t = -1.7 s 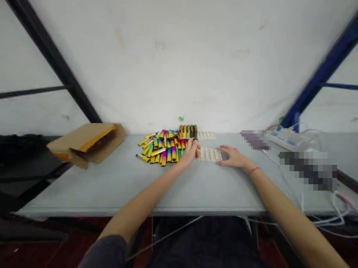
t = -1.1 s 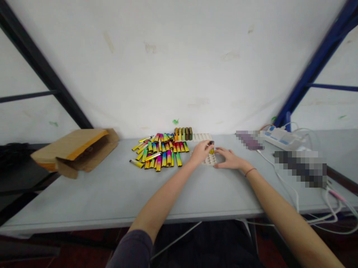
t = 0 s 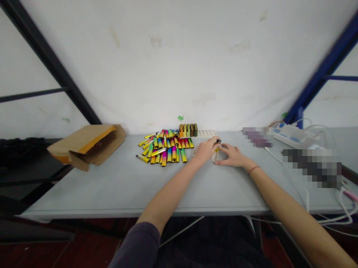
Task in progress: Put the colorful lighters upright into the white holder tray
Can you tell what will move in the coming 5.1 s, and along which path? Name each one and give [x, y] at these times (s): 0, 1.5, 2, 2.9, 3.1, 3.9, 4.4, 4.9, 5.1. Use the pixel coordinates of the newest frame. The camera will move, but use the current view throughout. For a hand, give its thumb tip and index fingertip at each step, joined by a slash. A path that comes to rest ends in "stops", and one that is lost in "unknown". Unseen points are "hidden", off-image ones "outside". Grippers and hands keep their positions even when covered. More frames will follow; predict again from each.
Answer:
green and gold lighter: hidden [191, 143] [193, 146] [191, 146] [195, 146] [216, 150] [216, 148] [219, 146] [220, 145]
left hand: [219, 146]/[221, 140] [190, 131]/[194, 142] [191, 139]/[193, 149] [188, 139]/[193, 149] [193, 135]/[197, 143] [215, 149]/[216, 145] [212, 149]/[218, 143] [193, 144]/[194, 139] [188, 143]/[188, 143]

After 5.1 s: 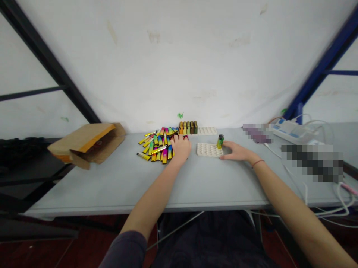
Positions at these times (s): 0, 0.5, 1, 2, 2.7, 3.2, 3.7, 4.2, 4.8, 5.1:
yellow-gold lighter: [219, 141] [223, 140] [227, 140] [227, 141] [219, 140] stops
green and gold lighter: [220, 142] [224, 141] [228, 142] [227, 142] [221, 142] stops
magenta and gold lighter: [187, 138] [189, 140] [195, 142] [194, 137] [191, 142] stops
left hand: [188, 141]/[188, 140] [194, 143]/[192, 144] [194, 145]/[194, 146] [194, 140]/[196, 137] [187, 128]/[194, 140] [188, 132]/[192, 143] stops
right hand: [220, 158]/[215, 146] [224, 157]/[220, 145] [228, 157]/[223, 146] [227, 158]/[223, 146] [220, 157]/[217, 147] stops

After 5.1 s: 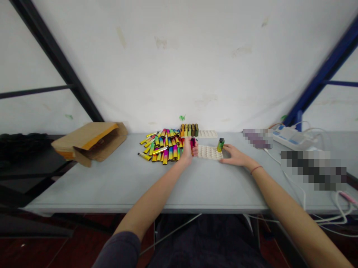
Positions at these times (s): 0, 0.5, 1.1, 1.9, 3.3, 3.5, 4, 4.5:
magenta and gold lighter: [193, 144] [182, 138] [181, 138] [193, 143] [198, 145] [198, 146] [200, 149] [215, 143]
left hand: [191, 135]/[194, 145] [179, 127]/[184, 137] [178, 126]/[184, 138] [194, 133]/[195, 145] unknown

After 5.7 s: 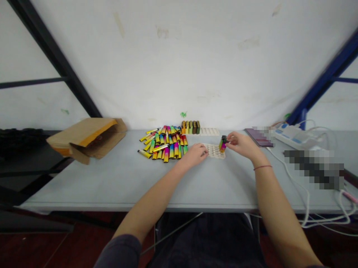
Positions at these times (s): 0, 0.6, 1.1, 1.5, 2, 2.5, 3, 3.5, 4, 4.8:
blue and gold lighter: [172, 151] [172, 151] [172, 151] [171, 152] [171, 153] [171, 153] [171, 172] [171, 173] [190, 148] [199, 150]
left hand: [207, 154]/[207, 155] [207, 154]/[207, 153] [171, 142]/[171, 143] [172, 148]/[167, 150] [175, 149]/[170, 148] [173, 143]/[172, 146] [175, 143]/[170, 149] [176, 171]/[170, 164] [196, 147]/[191, 152] [199, 139]/[200, 151]
right hand: [227, 145]/[227, 141] [222, 158]/[222, 143] [219, 156]/[220, 143] [218, 155]/[220, 143] [218, 156]/[218, 143] stops

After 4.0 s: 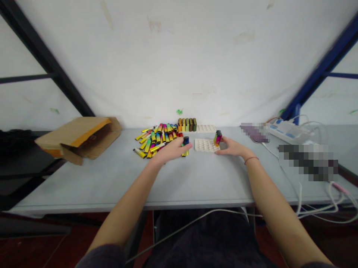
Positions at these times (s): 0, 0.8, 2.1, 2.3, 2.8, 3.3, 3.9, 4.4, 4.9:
blue and gold lighter: [186, 146] [195, 148] [197, 145] [202, 146] [208, 139] [218, 141] stops
red and gold lighter: [181, 138] [181, 138] [181, 138] [181, 138] [181, 138] [181, 138] [181, 138] [183, 135] [189, 135]
left hand: [192, 145]/[187, 150] [195, 136]/[196, 148] [195, 136]/[199, 144] [203, 143]/[203, 143] [208, 140]/[209, 138] [217, 143]/[219, 140] [213, 140]/[215, 133] [184, 138]/[184, 139] [188, 141]/[189, 140]

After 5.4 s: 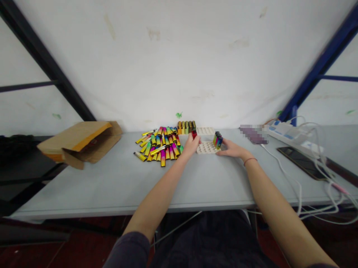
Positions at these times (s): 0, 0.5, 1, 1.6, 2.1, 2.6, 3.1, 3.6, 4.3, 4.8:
red and gold lighter: [194, 136] [195, 138] [192, 139] [189, 138] [193, 138] [210, 140] [214, 146] stops
left hand: [198, 138]/[198, 137] [194, 131]/[198, 135] [188, 126]/[194, 137] [185, 131]/[191, 139] [190, 130]/[196, 138] [211, 141]/[211, 137] [214, 145]/[214, 141] [214, 146]/[216, 141] [188, 151]/[182, 147] [187, 153]/[183, 148]

